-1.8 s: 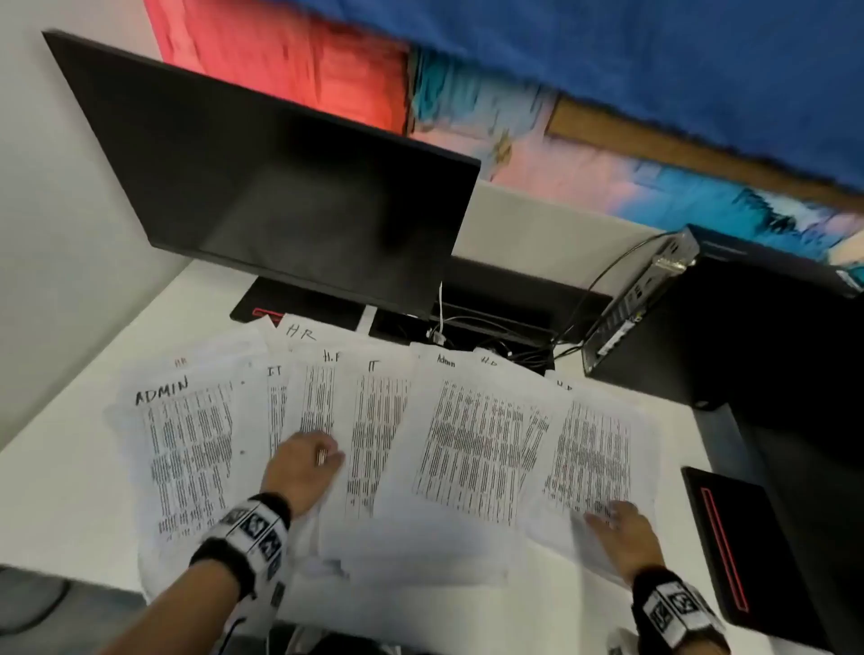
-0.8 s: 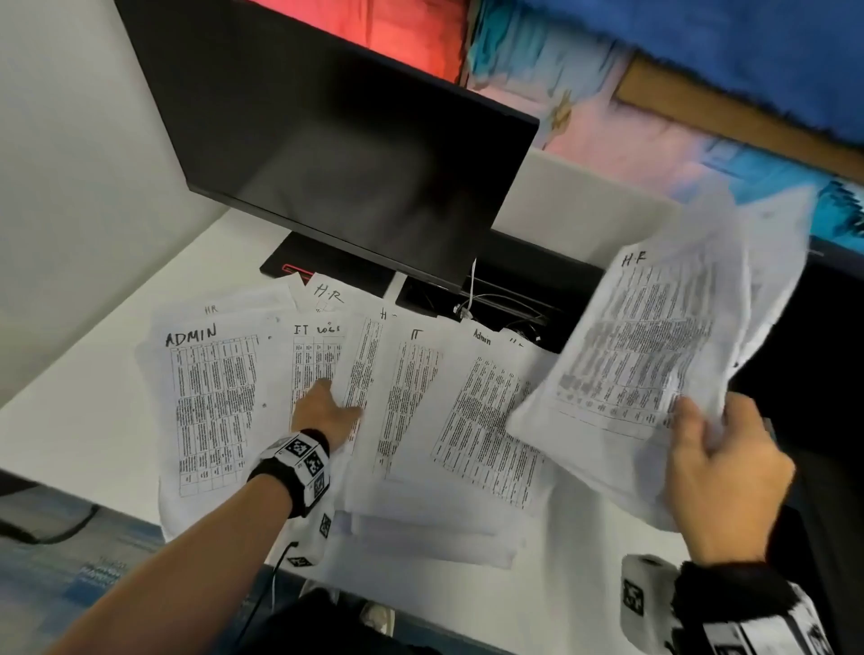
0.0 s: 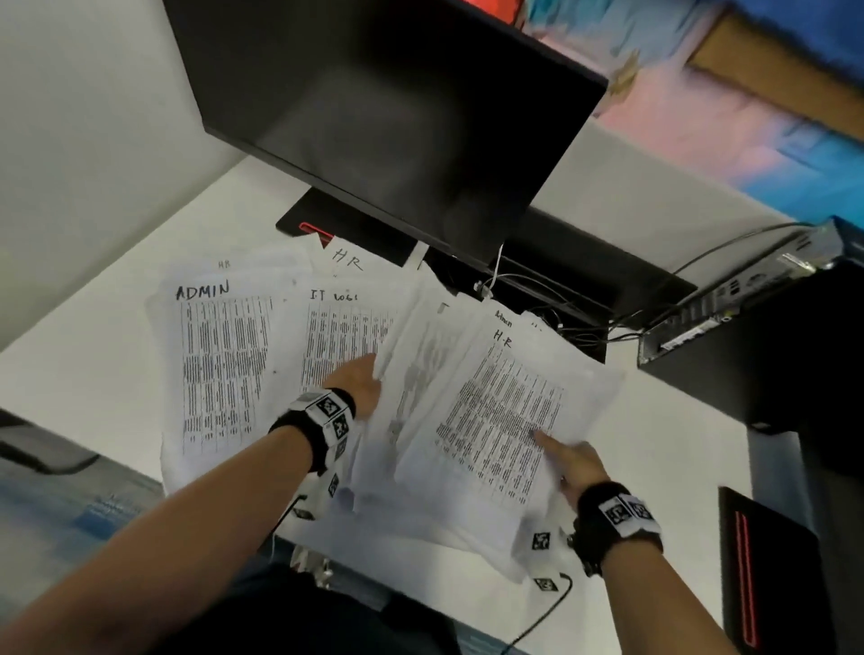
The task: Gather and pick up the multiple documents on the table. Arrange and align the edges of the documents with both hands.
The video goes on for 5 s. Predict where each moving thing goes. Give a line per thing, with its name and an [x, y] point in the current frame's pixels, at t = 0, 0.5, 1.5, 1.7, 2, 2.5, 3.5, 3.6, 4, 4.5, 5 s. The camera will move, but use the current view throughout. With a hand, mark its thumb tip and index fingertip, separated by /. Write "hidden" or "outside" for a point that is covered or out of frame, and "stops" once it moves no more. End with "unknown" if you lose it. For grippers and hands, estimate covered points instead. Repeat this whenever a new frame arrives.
stack of printed documents: [405, 398] [449, 368] [363, 390] [385, 394] [408, 399] [365, 354] [438, 418] [447, 403] [482, 274] [429, 285] [459, 281]
left hand: [378, 379]/[380, 373] [385, 372]/[379, 373] [202, 316]/[125, 346] [293, 318]/[248, 321] [326, 349]/[306, 337] [224, 259]/[211, 248] [371, 384]/[351, 360] [376, 389]/[368, 362] [383, 287]/[392, 253] [383, 283]/[361, 225] [399, 268]/[391, 250]
right hand: [527, 429]/[546, 441] [685, 357]/[687, 369] [489, 419]/[510, 419] [482, 420]/[490, 413] [475, 412]/[485, 414] [480, 419]/[490, 423] [475, 420]/[486, 406] [496, 428]/[499, 413] [515, 335]/[506, 316] [469, 326]/[486, 300] [477, 326]/[500, 297]

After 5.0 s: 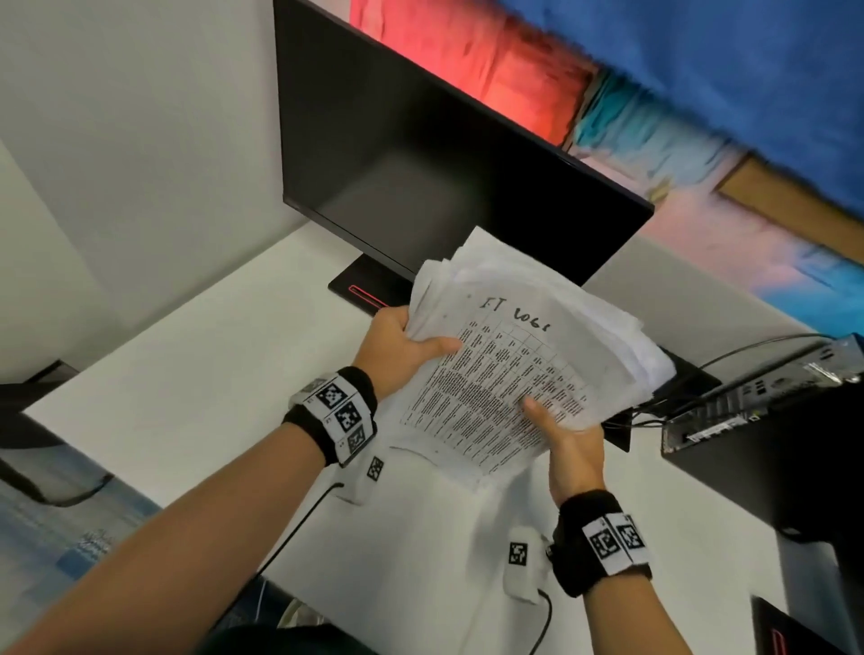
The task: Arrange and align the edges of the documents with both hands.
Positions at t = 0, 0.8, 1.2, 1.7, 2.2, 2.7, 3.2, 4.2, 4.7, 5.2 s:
stack of printed documents: [513, 362] [515, 374] [483, 379] [485, 369] [473, 389] [459, 396] [457, 440] [479, 302] [456, 343] [461, 346]
left hand: [459, 344]/[452, 327] [404, 354]/[405, 321] [411, 337]/[384, 310] [409, 321]/[400, 320] [395, 285]/[388, 315] [418, 352]/[399, 332] [397, 427]/[378, 390] [383, 275]/[394, 256] [370, 312]/[360, 289] [384, 310]/[357, 292]
right hand: [524, 404]/[544, 378] [598, 416]/[611, 396] [548, 440]/[570, 411] [543, 399]/[556, 392] [597, 395]/[584, 396] [554, 419]/[571, 397] [512, 471]/[537, 446] [558, 400]/[556, 368] [524, 386]/[545, 365] [526, 391]/[535, 379]

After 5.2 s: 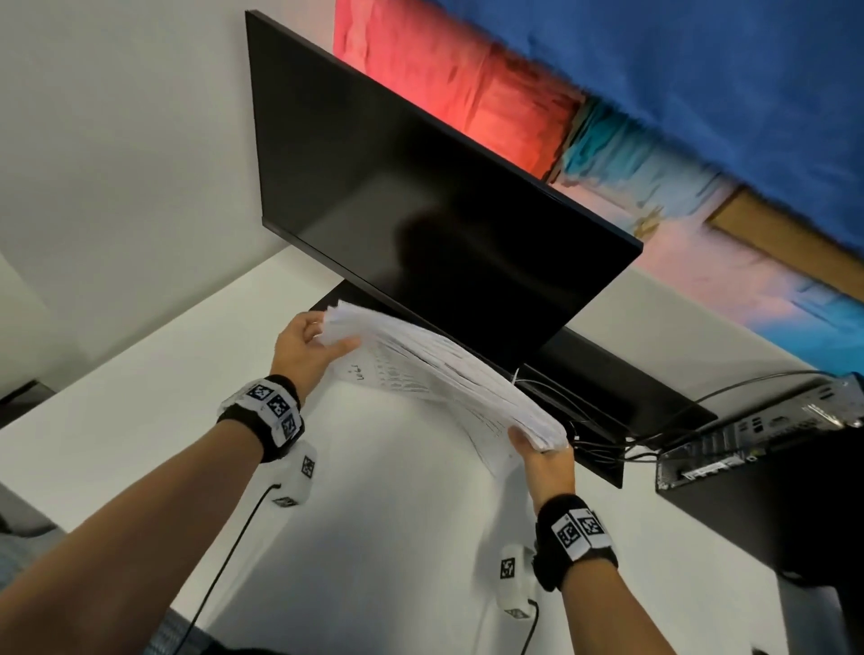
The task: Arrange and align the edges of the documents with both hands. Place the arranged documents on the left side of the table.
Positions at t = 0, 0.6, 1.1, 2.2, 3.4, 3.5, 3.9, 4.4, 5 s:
stack of printed documents: [443, 381] [443, 403] [445, 403] [452, 389] [449, 384] [448, 383] [446, 387] [430, 371] [365, 379]
left hand: [360, 343]/[334, 323] [383, 363]/[365, 340] [365, 304]/[356, 321] [400, 352]/[383, 334] [397, 339]/[367, 313] [389, 348]/[381, 338] [391, 366]/[375, 343] [370, 326]/[374, 310] [294, 420]/[284, 432]
right hand: [511, 429]/[521, 416] [500, 459]/[517, 441] [556, 415]/[562, 409] [515, 451]/[530, 424] [514, 430]/[559, 394] [512, 440]/[540, 402] [503, 436]/[523, 416] [506, 428]/[524, 374] [394, 455]/[393, 438]

